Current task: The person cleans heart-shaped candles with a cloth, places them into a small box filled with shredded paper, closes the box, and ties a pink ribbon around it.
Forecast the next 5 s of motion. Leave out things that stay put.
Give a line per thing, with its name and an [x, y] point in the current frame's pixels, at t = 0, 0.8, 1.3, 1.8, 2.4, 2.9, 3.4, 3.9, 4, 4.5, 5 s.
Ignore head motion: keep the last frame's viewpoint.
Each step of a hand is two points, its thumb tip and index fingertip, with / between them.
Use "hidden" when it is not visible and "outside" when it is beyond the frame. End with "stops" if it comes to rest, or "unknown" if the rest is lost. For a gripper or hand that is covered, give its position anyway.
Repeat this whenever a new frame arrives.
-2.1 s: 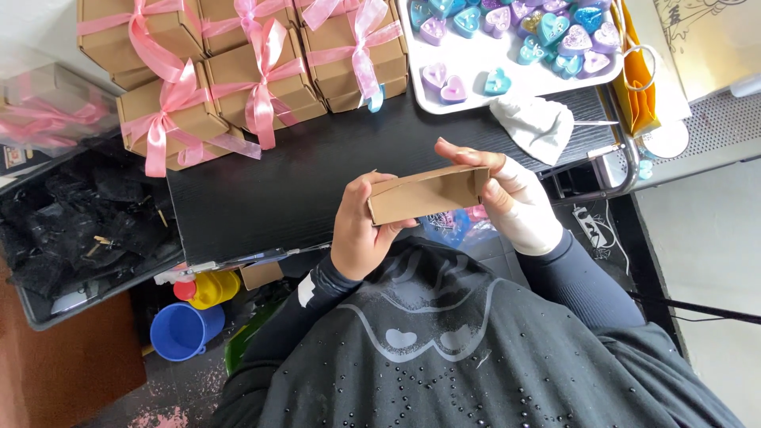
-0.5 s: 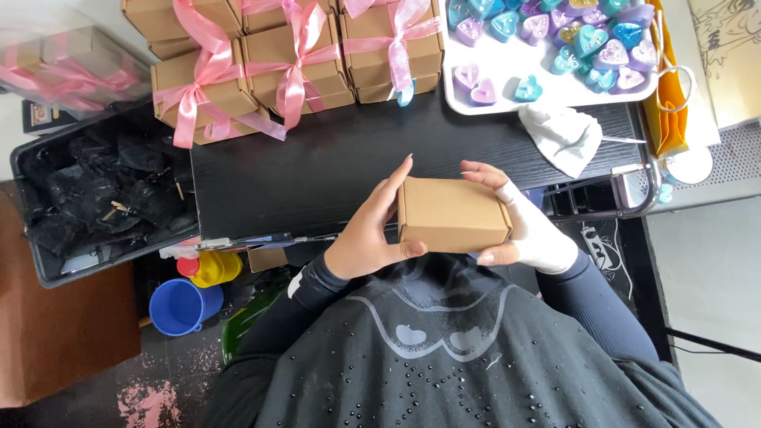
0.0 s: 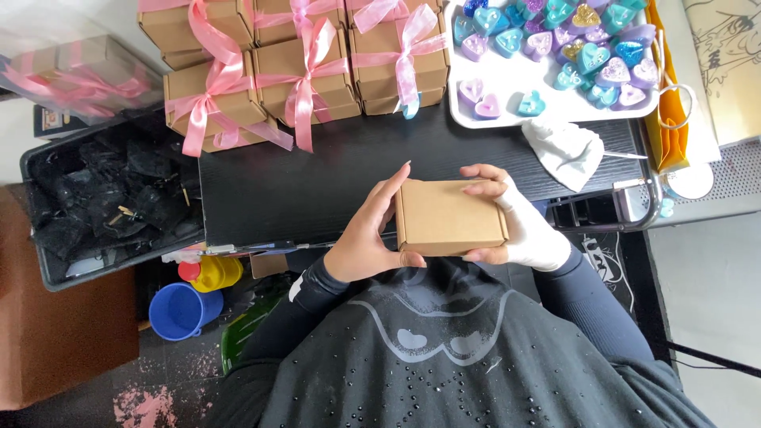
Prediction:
small brown cardboard box: [451, 218] [419, 167] [412, 162] stops
pink satin ribbon: hidden hidden hidden [496, 221] [516, 225] [484, 250] [443, 236] [437, 238] [437, 230] [376, 256] [387, 247]
left hand: [425, 269]/[405, 166] [408, 206]/[380, 133] [409, 204]/[381, 131] [411, 202]/[376, 126] [369, 188]/[353, 159] [467, 253]/[469, 263] [406, 268]/[403, 243] [424, 240]/[414, 257] [399, 244]/[392, 263] [314, 251]/[324, 251] [394, 217]/[409, 208]
right hand: [471, 263]/[466, 193] [489, 229]/[488, 226] [484, 243]/[485, 243] [493, 224]/[496, 218] [527, 229]/[524, 212] [492, 259]/[481, 241] [488, 234]/[486, 222] [455, 230]/[450, 220] [468, 210]/[469, 198] [451, 203]/[450, 150] [413, 207]/[434, 137]

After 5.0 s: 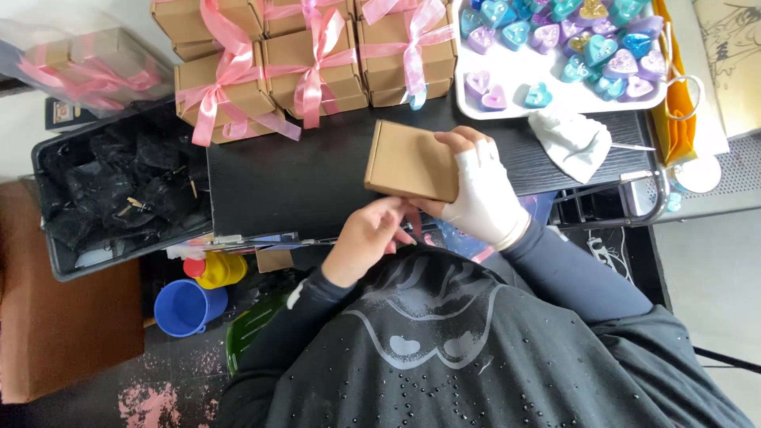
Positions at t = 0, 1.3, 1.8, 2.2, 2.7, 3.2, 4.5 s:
small brown cardboard box: [414, 162] [420, 180] [417, 181] [409, 170] [410, 171] [414, 175] [407, 184]
pink satin ribbon: [392, 244] hidden hidden [390, 177] [480, 174] [476, 167] [488, 182]
left hand: [399, 214]/[414, 205] [411, 177]/[385, 158] [386, 193]/[347, 148] [410, 185]/[405, 114] [492, 296]/[542, 240] [460, 213]/[442, 129] [448, 230]/[455, 168]
right hand: [418, 203]/[440, 133] [435, 179]/[438, 130] [426, 181]/[433, 148] [409, 188]/[426, 130] [463, 152]/[443, 146] [504, 126]/[462, 132] [572, 157]/[567, 149]

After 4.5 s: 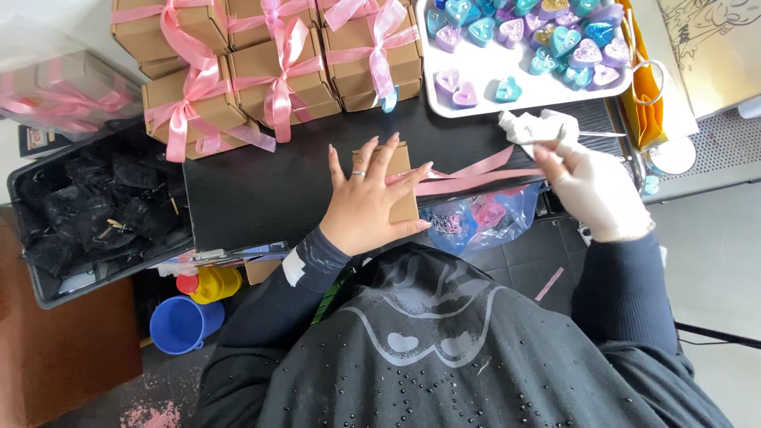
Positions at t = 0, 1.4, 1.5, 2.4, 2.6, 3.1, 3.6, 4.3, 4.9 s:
small brown cardboard box: [385, 185] [415, 174] [415, 173] [420, 187] [422, 182] [424, 172] [428, 175] stops
pink satin ribbon: [464, 178] [423, 201] [426, 200] [410, 197] [410, 194] [416, 189] [418, 180] [422, 187] [411, 181]
left hand: [428, 228]/[430, 167] [420, 185]/[399, 128] [422, 187]/[399, 130] [408, 184]/[399, 157] [403, 187]/[397, 173] [407, 178]/[401, 169] [404, 164]/[392, 170] [408, 175]/[400, 175] [402, 176]/[393, 177]
right hand: [541, 148]/[538, 140] [435, 165]/[428, 135] [434, 163]/[425, 132] [430, 185]/[436, 171] [435, 175]/[452, 165] [425, 171]/[433, 166] [447, 186]/[459, 200] [461, 188]/[465, 212] [416, 135]/[431, 143]

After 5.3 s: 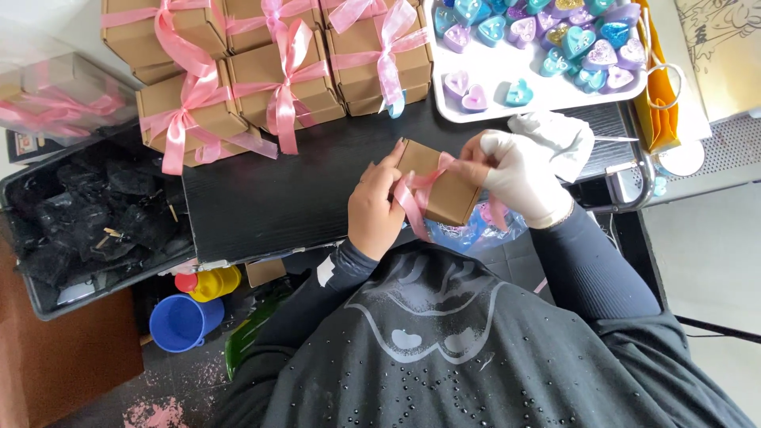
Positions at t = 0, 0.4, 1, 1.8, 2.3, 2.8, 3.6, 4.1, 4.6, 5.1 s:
small brown cardboard box: [436, 183] [438, 184] [437, 184] [439, 189] [443, 195] [447, 209] [433, 193] [419, 199] [425, 208] [416, 208]
pink satin ribbon: [421, 185] [431, 190] [431, 186] [436, 190] [438, 196] [447, 211] [434, 195] [419, 193] [420, 199] [413, 204]
left hand: [405, 178]/[397, 180] [419, 197]/[423, 196] [415, 185]/[411, 172] [405, 173]/[409, 157] [397, 175]/[405, 167] [372, 213]/[386, 217] [380, 185]/[400, 201] [368, 177]/[399, 176] [371, 174]/[406, 176] [367, 184]/[394, 192]
right hand: [460, 168]/[483, 178] [458, 158]/[476, 169] [456, 166]/[481, 159] [472, 202]/[486, 199] [478, 206]/[493, 210] [491, 211]/[508, 210] [486, 190]/[504, 186] [479, 200]/[463, 175] [493, 218]/[434, 185] [477, 217]/[448, 198]

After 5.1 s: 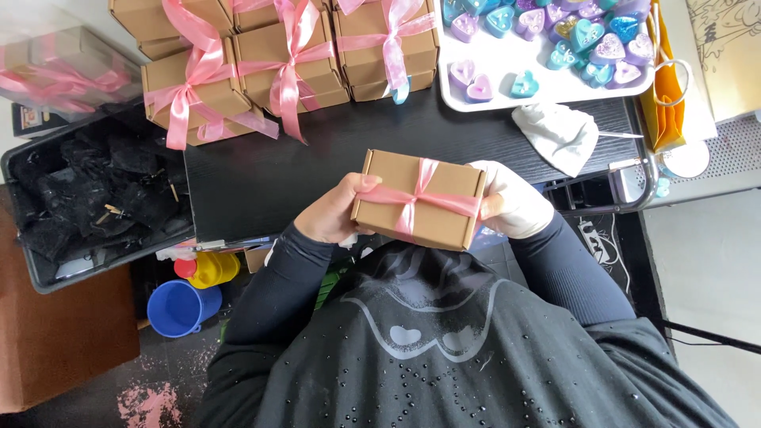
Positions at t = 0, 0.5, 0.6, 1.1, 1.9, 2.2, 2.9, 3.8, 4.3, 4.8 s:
small brown cardboard box: [419, 200] [397, 178] [396, 175] [414, 192] [414, 174] [410, 176] [419, 182] [417, 184] [417, 180] [417, 175]
pink satin ribbon: [416, 196] [399, 179] [398, 176] [409, 190] [417, 167] [414, 170] [419, 188] [417, 171] [417, 168] [416, 160]
left hand: [370, 174]/[397, 184] [373, 168]/[381, 152] [374, 166]/[378, 150] [387, 168]/[401, 163] [399, 164]/[392, 150] [400, 162]/[376, 134] [382, 162]/[389, 149] [414, 185]/[408, 166] [417, 172]/[419, 153] [412, 172]/[414, 144]
right hand: [480, 210]/[451, 190] [457, 182]/[480, 184] [460, 176]/[483, 181] [469, 208]/[462, 205] [438, 189]/[460, 191] [447, 167]/[444, 178] [458, 159]/[445, 175] [462, 178]/[459, 198] [461, 181]/[468, 199] [438, 205]/[462, 202]

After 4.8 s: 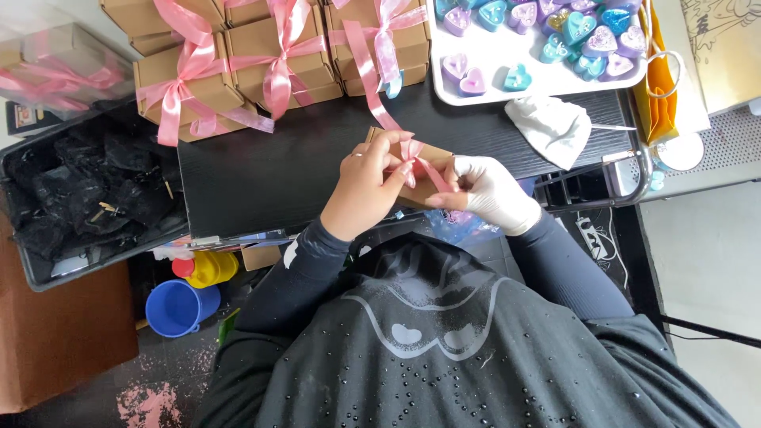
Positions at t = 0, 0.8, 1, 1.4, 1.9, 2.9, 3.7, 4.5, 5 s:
small brown cardboard box: [413, 170] [407, 165] [408, 169] [407, 167] [410, 169] [400, 166] [429, 178] stops
pink satin ribbon: [411, 155] [409, 152] [410, 153] [411, 153] [413, 153] [397, 171] [420, 173] stops
left hand: [407, 167]/[409, 138] [406, 182]/[405, 180] [410, 179]/[415, 170] [407, 172]/[422, 163] [407, 175]/[409, 172] [335, 286]/[351, 252] [410, 172]/[391, 165] [391, 200]/[376, 211] [424, 225]/[418, 222]
right hand: [433, 200]/[457, 196] [435, 181]/[455, 187] [434, 181]/[455, 188] [431, 184]/[450, 187] [433, 181]/[452, 185] [431, 177]/[452, 185] [436, 234]/[457, 236] [482, 140]/[490, 153] [471, 137]/[475, 153]

